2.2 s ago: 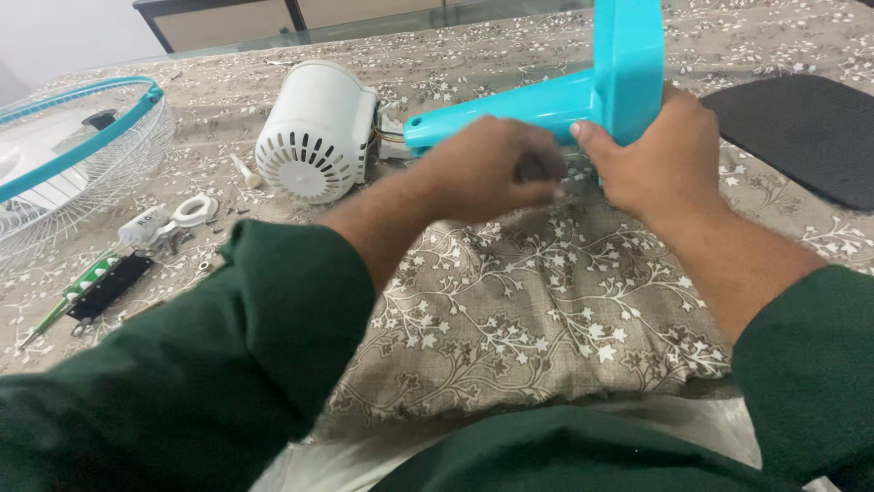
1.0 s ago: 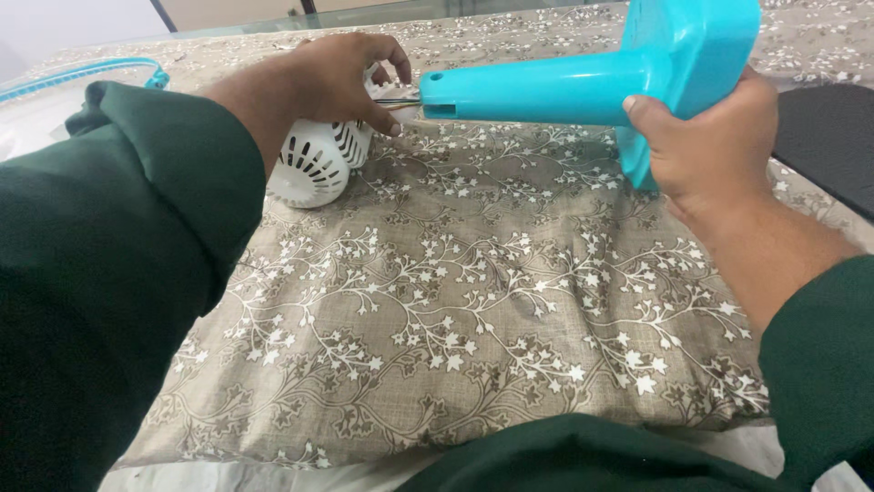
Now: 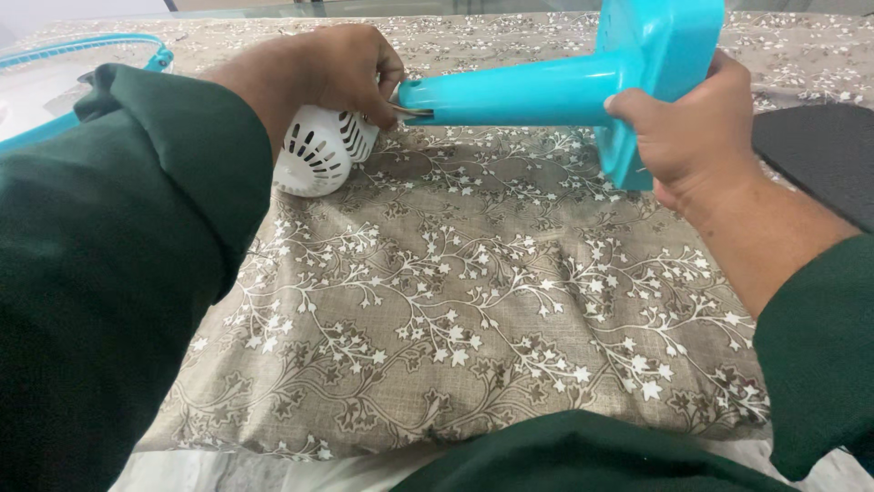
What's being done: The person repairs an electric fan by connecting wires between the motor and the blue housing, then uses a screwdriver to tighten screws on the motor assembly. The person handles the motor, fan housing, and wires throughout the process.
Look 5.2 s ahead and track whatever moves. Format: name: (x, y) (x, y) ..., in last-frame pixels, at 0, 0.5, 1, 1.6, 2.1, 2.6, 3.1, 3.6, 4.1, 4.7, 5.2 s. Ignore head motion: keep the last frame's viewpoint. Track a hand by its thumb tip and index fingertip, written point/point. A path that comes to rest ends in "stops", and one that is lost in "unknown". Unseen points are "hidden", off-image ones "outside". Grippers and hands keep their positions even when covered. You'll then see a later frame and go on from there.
blue fan stand with base: (610, 85) (606, 83) (603, 96) (586, 99) (608, 93) (699, 92) (690, 92) (683, 95) (639, 103) stops
white fan motor: (325, 134) (327, 137) (327, 136) (307, 130) (330, 127) (404, 135) (401, 139) (394, 136) stops
long metal bolt: hidden hidden hidden hidden hidden hidden hidden (143, 296) (140, 295) (245, 276) (354, 255)
left hand: (384, 127)/(366, 107) (386, 127)/(364, 106) (411, 131)/(375, 119) (318, 92)/(285, 124) (335, 111)/(307, 130) (410, 116)/(375, 124) (403, 115)/(362, 118) (372, 145)/(328, 129) (136, 278)/(141, 261) (265, 257)/(273, 266) (311, 246)/(301, 247)
right hand: (614, 97)/(645, 52) (610, 93)/(641, 52) (604, 136)/(624, 95) (592, 156)/(601, 138) (615, 149)/(642, 121) (702, 137)/(768, 114) (701, 146)/(725, 114) (676, 135)/(765, 71) (371, 266)/(367, 253) (353, 282)/(344, 233) (368, 263)/(345, 235)

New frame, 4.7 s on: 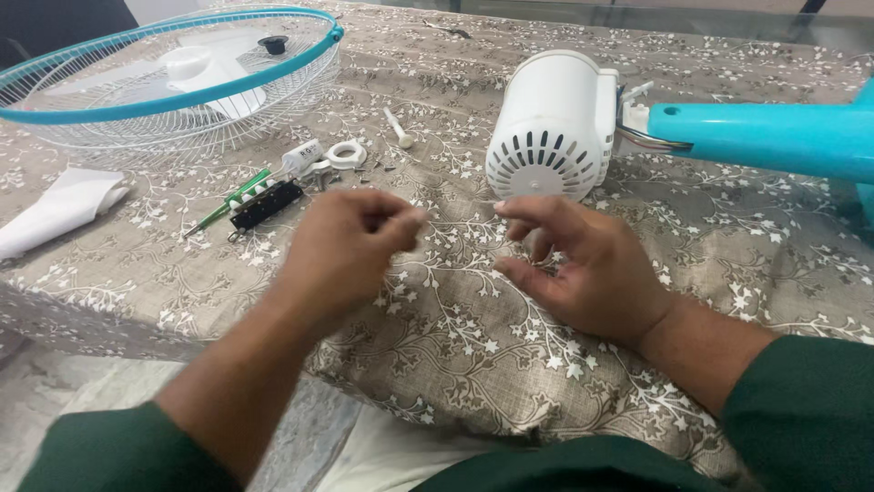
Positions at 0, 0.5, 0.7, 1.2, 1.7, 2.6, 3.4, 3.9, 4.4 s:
blue fan stand with base: (840, 139) (840, 139) (840, 139) (840, 139) outside outside outside outside outside
white fan motor: (553, 130) (553, 130) (553, 130) (553, 130) (548, 131) (538, 107) stops
long metal bolt: (406, 237) (525, 242) hidden hidden hidden hidden (791, 78) (682, 63) (684, 77)
left hand: (415, 223)/(414, 233) (459, 222)/(443, 221) (363, 213)/(353, 195) (361, 194)/(359, 190) (539, 154)/(457, 135) (630, 194)/(588, 175) (653, 83)/(654, 126) (656, 90)/(662, 128) (623, 78)/(667, 117)
right hand: (499, 267)/(502, 217) (518, 251)/(503, 219) (527, 247)/(503, 213) (625, 186)/(624, 176) outside/(859, 166) outside/(827, 186) (764, 86)/(782, 76) (693, 55)/(713, 60) (698, 65)/(711, 68)

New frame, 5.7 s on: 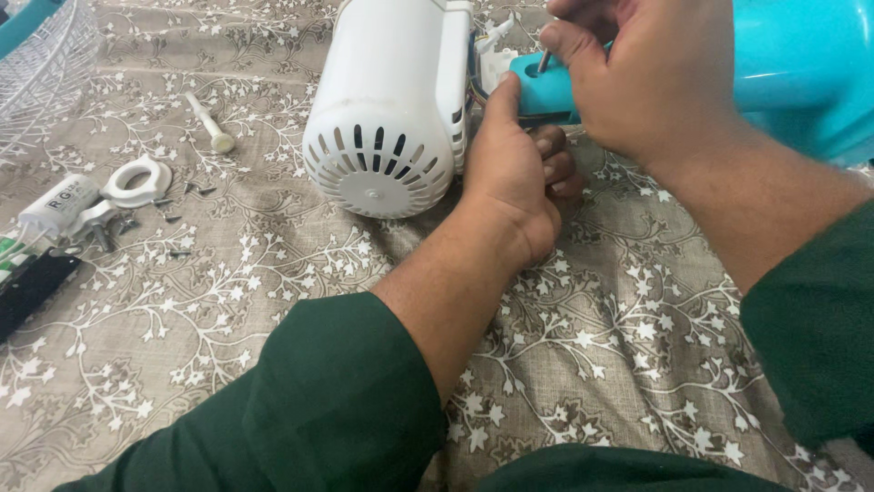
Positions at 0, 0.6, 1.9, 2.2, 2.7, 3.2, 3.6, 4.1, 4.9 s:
blue fan stand with base: (778, 55) (781, 59) (840, 77) (844, 89) (825, 89) (813, 106) stops
long metal bolt: (544, 60) hidden (545, 96) (545, 96) (545, 96) hidden hidden hidden hidden
black switch block with white buttons: (30, 290) (30, 290) (30, 290) (30, 290) (30, 290) (30, 290) (30, 290) (30, 290) outside
white cylindrical capacitor: (59, 206) (59, 206) (59, 206) (59, 206) (59, 206) (59, 206) (59, 206) (59, 206) outside
left hand: (509, 76)/(540, 105) (517, 76)/(546, 114) (512, 85)/(537, 136) (509, 89)/(528, 154) (508, 81)/(546, 152) (549, 156)/(567, 168) (564, 226)/(562, 193) (392, 244)/(413, 240) (105, 336)/(84, 336)
right hand: (550, 39)/(560, 31) (532, 89)/(554, 79) (547, 166)/(567, 62) (557, 149)/(560, 81) (603, 151)/(619, 129) (573, 237)/(568, 227) (587, 238)/(584, 242) (556, 278)/(561, 264) (495, 385)/(479, 267)

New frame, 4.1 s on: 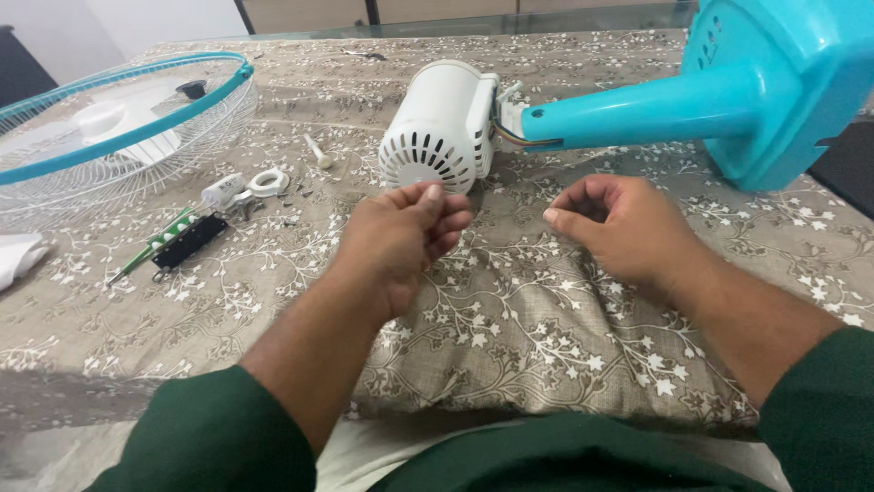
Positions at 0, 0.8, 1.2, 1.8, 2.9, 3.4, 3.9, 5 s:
green screwdriver: (150, 246) (150, 246) (150, 246) (150, 246) (141, 246) (88, 214) (529, 178) (664, 202)
black switch block with white buttons: (188, 241) (169, 240) (184, 242) stops
white cylindrical capacitor: (224, 191) (198, 200) stops
left hand: (435, 186)/(449, 189) (250, 250)/(235, 254) (322, 221)/(324, 232) (534, 165)/(551, 163) (123, 255)/(100, 253) (75, 235)/(67, 244) (486, 202)/(484, 210) (534, 147)/(533, 137)
right hand: (548, 218)/(554, 214) (503, 292)/(496, 221) (517, 265)/(527, 224) (606, 246)/(617, 222) (543, 261)/(565, 235) (532, 268)/(554, 237) (528, 157)/(526, 128) (702, 180)/(692, 173)

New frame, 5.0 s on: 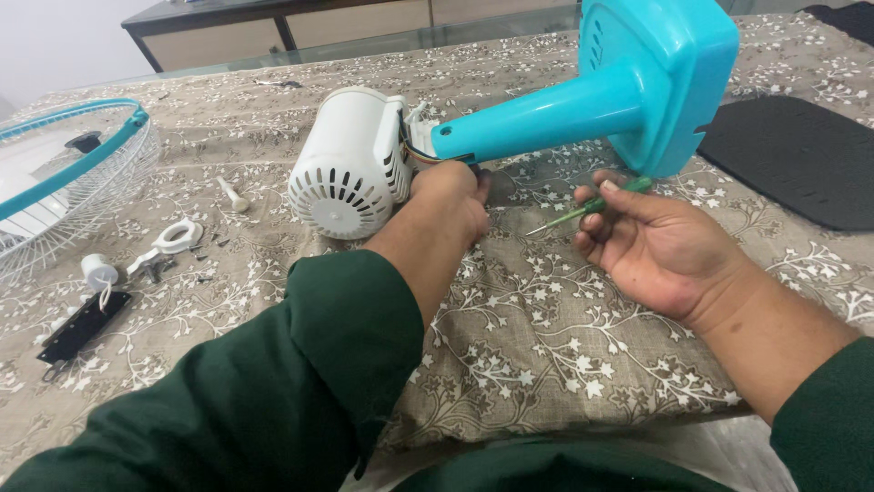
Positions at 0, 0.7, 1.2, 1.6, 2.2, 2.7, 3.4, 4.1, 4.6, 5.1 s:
blue fan stand with base: (610, 100) (610, 100) (620, 97) (638, 80) (630, 81) (630, 81) (629, 87) (630, 88) (628, 89) (648, 70)
green screwdriver: (590, 206) (591, 206) (588, 202) (492, 65) (491, 74) (487, 82) (486, 87) (489, 81) (488, 82) (522, 65)
left hand: (463, 169)/(461, 159) (459, 167)/(464, 158) (471, 164)/(472, 151) (472, 160)/(475, 149) (471, 159)/(471, 150) (468, 158)/(472, 154) (469, 155)/(472, 146) (478, 154)/(478, 145) (478, 155)/(481, 147) (491, 154)/(503, 158)
right hand: (611, 188)/(602, 182) (616, 186)/(607, 181) (608, 185)/(598, 175) (503, 69)/(508, 45) (498, 67)/(501, 52) (494, 72)/(498, 60) (492, 77)/(496, 68) (497, 69)/(502, 56) (497, 70)/(503, 57) (536, 44)/(533, 40)

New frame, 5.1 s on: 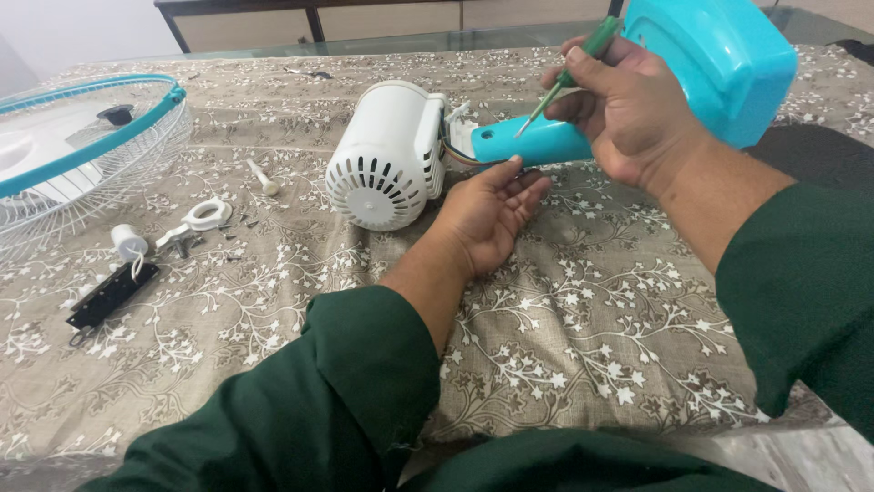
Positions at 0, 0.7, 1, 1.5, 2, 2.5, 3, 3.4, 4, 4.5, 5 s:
blue fan stand with base: (683, 90) (683, 90) (648, 128) (645, 129) (653, 126) (644, 130) (651, 127) (648, 99) (658, 120) (652, 127) (666, 124)
white fan motor: (385, 154) (385, 154) (385, 154) (385, 154) (385, 154) (385, 154) (369, 145) (395, 187) (384, 153) (391, 166) (391, 166)
green screwdriver: (567, 77) (517, 184) (303, 176) (236, 270) (229, 280) (229, 280) (229, 280) hidden hidden hidden hidden
left hand: (514, 162)/(525, 167) (511, 180)/(496, 209) (312, 186)/(301, 207) (247, 270)/(208, 247) (453, 188)/(430, 154) (457, 216)/(450, 202) (455, 172)/(445, 144) (479, 131)/(481, 104) (491, 138)/(484, 125) (301, 90)/(295, 98) (322, 139)/(299, 129)
right hand: (572, 56)/(569, 52) (534, 144)/(521, 171) (536, 133)/(499, 191) (540, 132)/(516, 157) (550, 131)/(527, 153) (539, 144)/(508, 165) (527, 129)/(476, 167) (541, 131)/(489, 159) (539, 133)/(487, 169) (529, 142)/(487, 160) (570, 130)/(561, 137)

